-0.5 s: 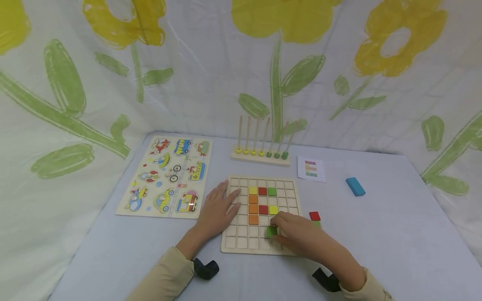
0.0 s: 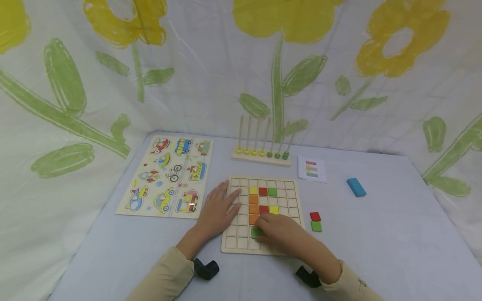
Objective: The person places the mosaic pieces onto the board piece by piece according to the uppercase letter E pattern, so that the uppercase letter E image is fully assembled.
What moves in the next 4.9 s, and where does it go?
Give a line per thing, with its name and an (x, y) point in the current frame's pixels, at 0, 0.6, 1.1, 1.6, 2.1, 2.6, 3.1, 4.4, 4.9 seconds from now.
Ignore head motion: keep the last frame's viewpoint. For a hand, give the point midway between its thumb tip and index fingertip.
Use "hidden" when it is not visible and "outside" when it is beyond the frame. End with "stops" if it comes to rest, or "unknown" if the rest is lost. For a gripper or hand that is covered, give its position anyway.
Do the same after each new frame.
green square tile: (316, 227) (316, 227) (316, 227) (316, 227) (317, 223) (312, 223) (277, 229) (265, 231) (265, 231)
right hand: (253, 236) (250, 234) (263, 228) (314, 227) (315, 226) (311, 227) (275, 236) (290, 218) (308, 216)

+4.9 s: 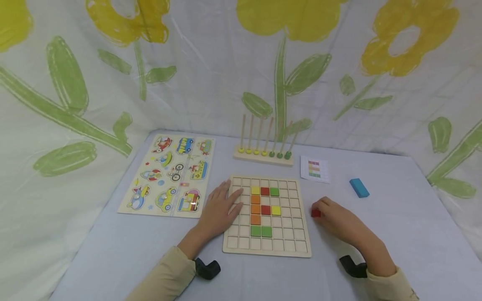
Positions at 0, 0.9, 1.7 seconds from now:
red square tile: (316, 213) (302, 217) (278, 232)
right hand: (310, 217) (300, 222) (275, 238)

